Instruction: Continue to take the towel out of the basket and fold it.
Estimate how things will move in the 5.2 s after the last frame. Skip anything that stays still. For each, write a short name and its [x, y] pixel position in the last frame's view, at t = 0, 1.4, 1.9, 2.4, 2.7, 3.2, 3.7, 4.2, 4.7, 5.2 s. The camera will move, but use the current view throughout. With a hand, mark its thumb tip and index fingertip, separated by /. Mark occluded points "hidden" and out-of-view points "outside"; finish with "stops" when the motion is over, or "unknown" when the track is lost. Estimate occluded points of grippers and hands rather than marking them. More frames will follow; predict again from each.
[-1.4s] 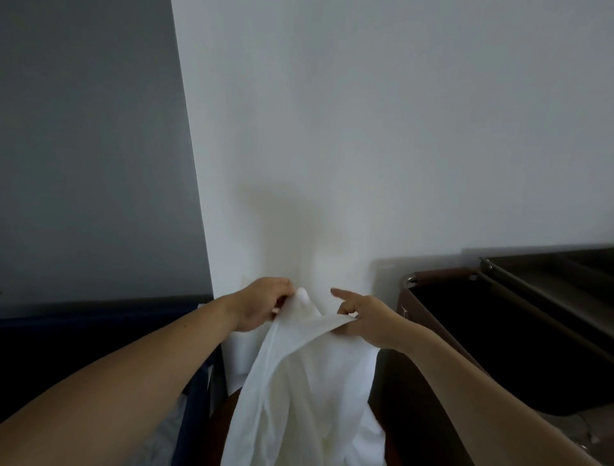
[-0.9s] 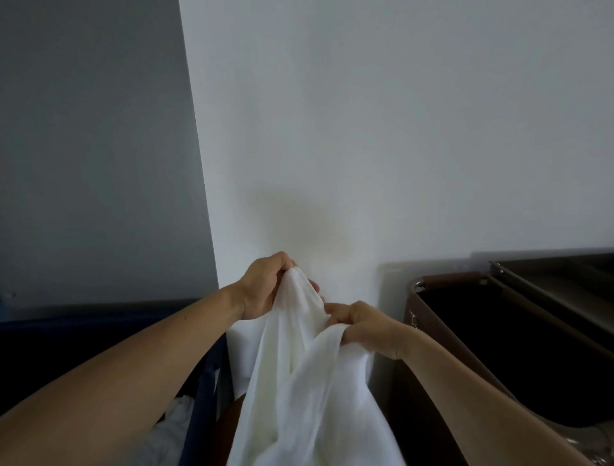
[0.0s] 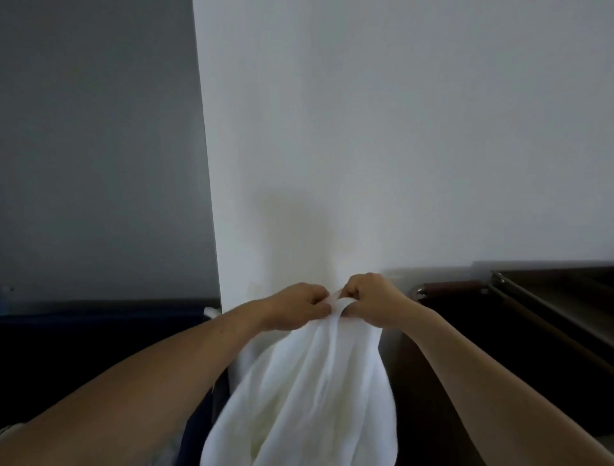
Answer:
white towel: [312, 394] [312, 402] [318, 397] [312, 390] [313, 388] [315, 384] [315, 387] [310, 371] [320, 335] [316, 336]
left hand: [331, 307]/[326, 313] [337, 303]/[338, 283] [344, 313]/[342, 312] [328, 303]/[327, 305] [325, 302]/[330, 312] [335, 276]/[353, 273] [334, 280]/[353, 273] [309, 283]/[311, 286] [330, 261]/[318, 248] [325, 259]/[303, 263]
right hand: [337, 309]/[342, 307] [350, 302]/[347, 300] [346, 308]/[351, 309] [359, 279]/[366, 284] [363, 279]/[362, 279] [347, 271]/[353, 263] [345, 274]/[343, 266] [358, 246]/[356, 244] [340, 174]/[337, 171] [339, 160]/[338, 157]

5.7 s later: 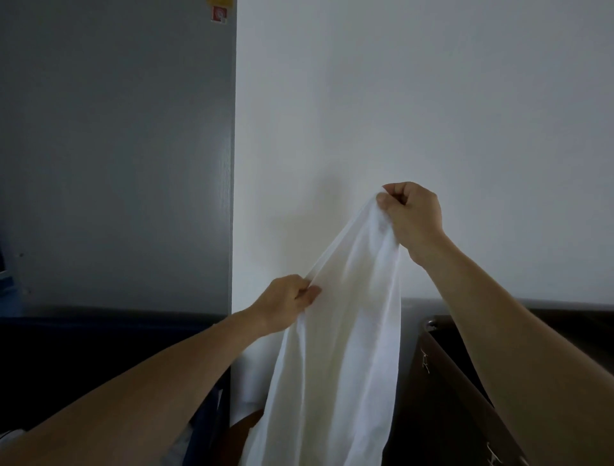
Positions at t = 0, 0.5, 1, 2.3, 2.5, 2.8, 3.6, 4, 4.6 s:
white towel: [338, 351] [353, 341] [363, 358] [357, 354] [357, 356] [355, 355] [339, 380] [357, 345] [353, 337]
left hand: [318, 286]/[299, 306] [303, 321]/[302, 322] [376, 311]/[347, 303] [296, 318]/[307, 308] [297, 321]/[294, 309] [285, 322]/[283, 326] [329, 294]/[330, 293] [295, 307]/[284, 312] [251, 257]/[259, 263]
right hand: [383, 193]/[381, 190] [421, 176]/[420, 172] [406, 182]/[407, 177] [448, 198]/[450, 195] [454, 199]/[456, 194] [456, 199]/[457, 194] [350, 293]/[349, 290] [404, 223]/[403, 221] [430, 229]/[429, 229]

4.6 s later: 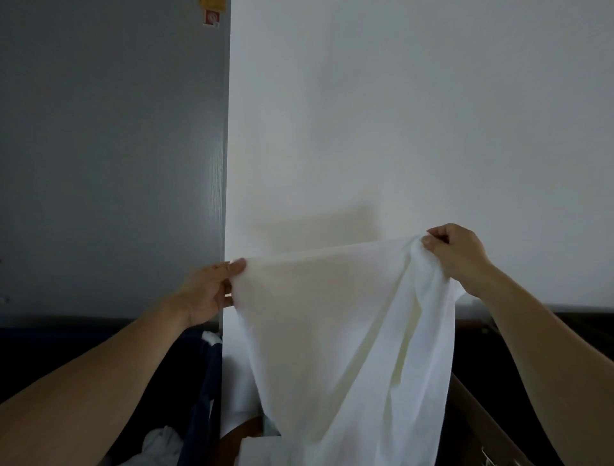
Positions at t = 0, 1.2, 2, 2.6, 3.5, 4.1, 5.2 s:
white towel: [350, 346] [332, 389] [339, 349] [338, 321] [292, 339] [320, 314] [306, 322]
left hand: [246, 265]/[254, 271] [334, 290]/[336, 302] [320, 210]/[327, 211] [305, 177]/[313, 179] [248, 219]/[252, 223] [232, 192]/[240, 193] [219, 188]/[226, 186]
right hand: [425, 236]/[424, 237] [351, 292]/[333, 286] [360, 307]/[362, 250] [373, 292]/[378, 264] [385, 340]/[386, 329] [416, 214]/[429, 208] [402, 222]/[406, 223]

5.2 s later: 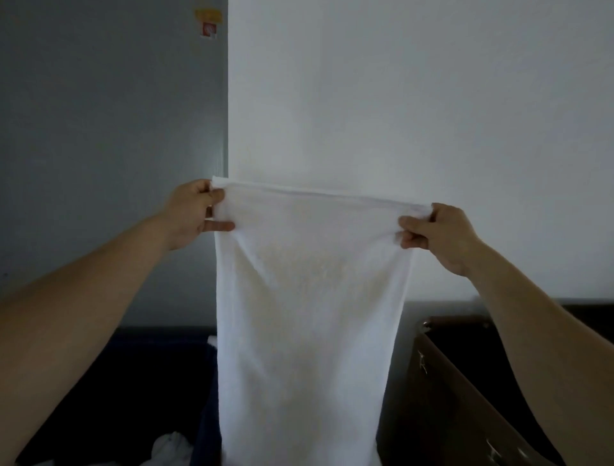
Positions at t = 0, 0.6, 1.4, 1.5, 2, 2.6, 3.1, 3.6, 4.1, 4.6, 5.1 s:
white towel: [312, 322] [298, 315] [336, 298] [348, 280] [376, 287] outside outside outside outside outside outside
left hand: [224, 195]/[230, 193] [224, 191]/[225, 197] [246, 162]/[249, 166] [248, 149]/[252, 154] [246, 189]/[247, 195] [200, 459]/[208, 455] outside [256, 429]/[259, 433] [259, 438]/[261, 446] [274, 445]/[258, 424] outside/[280, 440]
right hand: [400, 222]/[404, 222] [411, 197]/[413, 204] [418, 178]/[418, 184] [423, 167]/[422, 171] [434, 201]/[433, 206] [484, 432]/[481, 424] outside [388, 426]/[392, 434] [375, 443]/[379, 451] [359, 436]/[373, 412] [338, 457]/[351, 434]

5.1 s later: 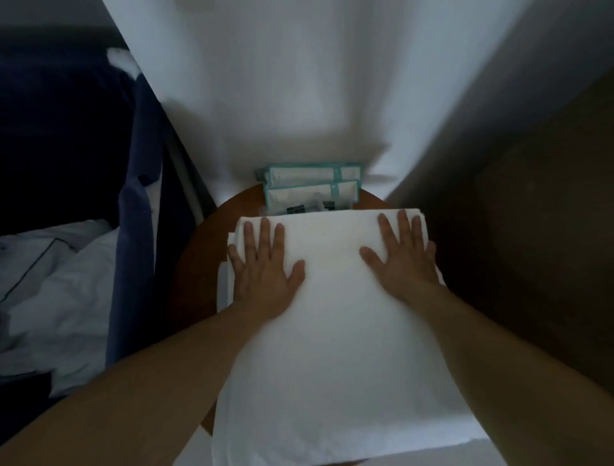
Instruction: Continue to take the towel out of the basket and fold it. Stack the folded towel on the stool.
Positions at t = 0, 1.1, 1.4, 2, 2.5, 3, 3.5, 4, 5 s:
white towel: [67, 307] [67, 307] [67, 307] [67, 307] [67, 307] [67, 307] [78, 277] outside hidden
left hand: [299, 260]/[276, 224] [304, 414]/[269, 355] [304, 412]/[270, 361] [229, 386]/[186, 313] outside outside outside/[8, 279] outside unknown
right hand: [365, 246]/[385, 214] [400, 406]/[414, 347] [398, 404]/[411, 349] [308, 417]/[319, 321] outside/[6, 224] [61, 310]/[68, 258] [86, 296]/[91, 286] outside unknown

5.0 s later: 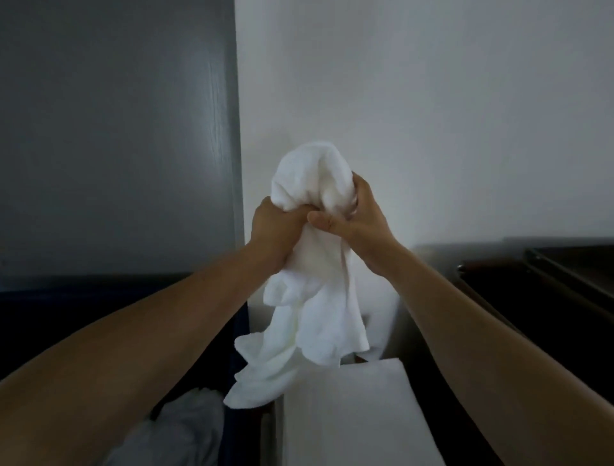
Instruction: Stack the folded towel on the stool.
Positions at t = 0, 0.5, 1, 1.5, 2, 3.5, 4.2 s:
white towel: [309, 274] [366, 349] [406, 382] [413, 405] [422, 395] [447, 398] [456, 379]
left hand: [316, 211]/[308, 205] [350, 270]/[333, 278] [347, 323]/[334, 326] [362, 312]/[359, 316] [391, 360]/[393, 287] [419, 276]/[414, 287] [394, 301]/[386, 281]
right hand: [308, 216]/[338, 175] [358, 341]/[376, 292] [404, 332]/[416, 344] [380, 385]/[365, 315] [403, 309]/[405, 315] [429, 288]/[445, 282] [454, 268]/[475, 263]

